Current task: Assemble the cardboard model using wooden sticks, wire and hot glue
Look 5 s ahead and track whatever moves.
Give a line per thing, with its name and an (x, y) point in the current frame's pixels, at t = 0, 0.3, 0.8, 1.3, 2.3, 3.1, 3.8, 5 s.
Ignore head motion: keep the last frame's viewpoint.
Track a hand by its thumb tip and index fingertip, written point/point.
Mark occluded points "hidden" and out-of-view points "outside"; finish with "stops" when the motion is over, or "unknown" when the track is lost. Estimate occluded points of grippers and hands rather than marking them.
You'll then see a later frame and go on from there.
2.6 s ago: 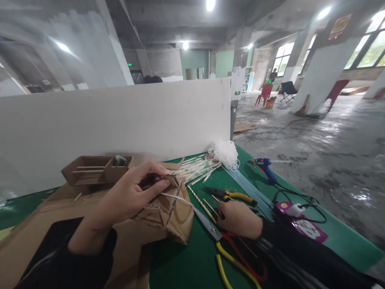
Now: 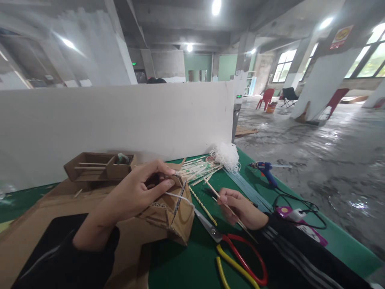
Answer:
long thin wooden stick: (228, 207) (226, 209) (226, 209) (226, 209) (225, 209) (239, 197) (255, 162) (245, 160)
left hand: (172, 180)/(170, 180) (171, 180)/(169, 179) (172, 180)/(169, 178) (172, 182)/(173, 172) (174, 180)/(178, 176) stops
right hand: (220, 196)/(221, 204) (218, 198)/(217, 208) (217, 198)/(217, 208) (217, 199)/(217, 208) (216, 200)/(217, 209) (229, 187)/(222, 183) (237, 125)/(217, 178) (222, 131)/(210, 179)

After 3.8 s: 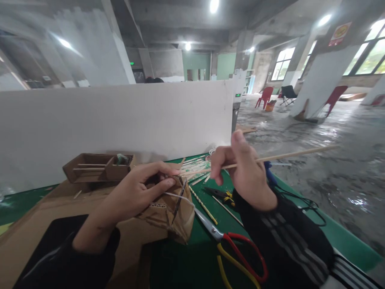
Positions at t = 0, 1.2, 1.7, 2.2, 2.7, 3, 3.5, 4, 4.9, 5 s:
long thin wooden stick: (256, 161) (245, 159) (247, 159) (245, 158) (244, 158) (244, 158) (245, 159) (249, 161) (235, 157) (234, 157)
right hand: (237, 123)/(218, 177) (222, 129)/(210, 179) (222, 130)/(211, 179) (219, 132)/(213, 180) (215, 135)/(210, 181) (214, 136)/(209, 180) (213, 137)/(212, 182) (218, 137)/(210, 184) (210, 137)/(208, 168) (209, 138)/(208, 169)

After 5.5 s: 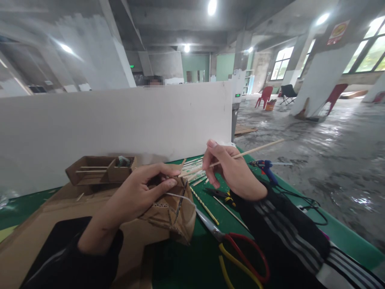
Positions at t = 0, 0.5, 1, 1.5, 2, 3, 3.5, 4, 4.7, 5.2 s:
long thin wooden stick: (232, 158) (233, 159) (237, 168) (236, 170) (238, 169) (243, 170) stops
right hand: (205, 139)/(205, 170) (205, 141)/(205, 171) (207, 150)/(203, 180) (205, 152)/(201, 181) stops

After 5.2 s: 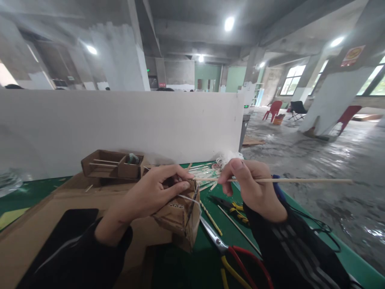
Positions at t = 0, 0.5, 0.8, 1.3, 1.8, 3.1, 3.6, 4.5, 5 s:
long thin wooden stick: (265, 181) (267, 181) (268, 180) (267, 181) (269, 181) (271, 183) (269, 183) (271, 183) (273, 184)

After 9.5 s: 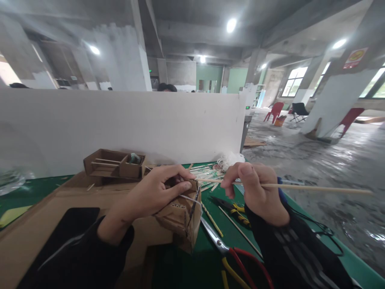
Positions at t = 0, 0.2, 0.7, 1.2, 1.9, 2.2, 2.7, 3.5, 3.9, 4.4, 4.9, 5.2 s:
right hand: (237, 163)/(223, 190) (235, 164)/(223, 191) (235, 164)/(223, 190) (234, 164)/(223, 191) (236, 163)/(224, 190) (235, 163)/(224, 191) (235, 163)/(224, 190) (235, 165)/(222, 191) (234, 167)/(221, 191) (231, 167)/(219, 192) stops

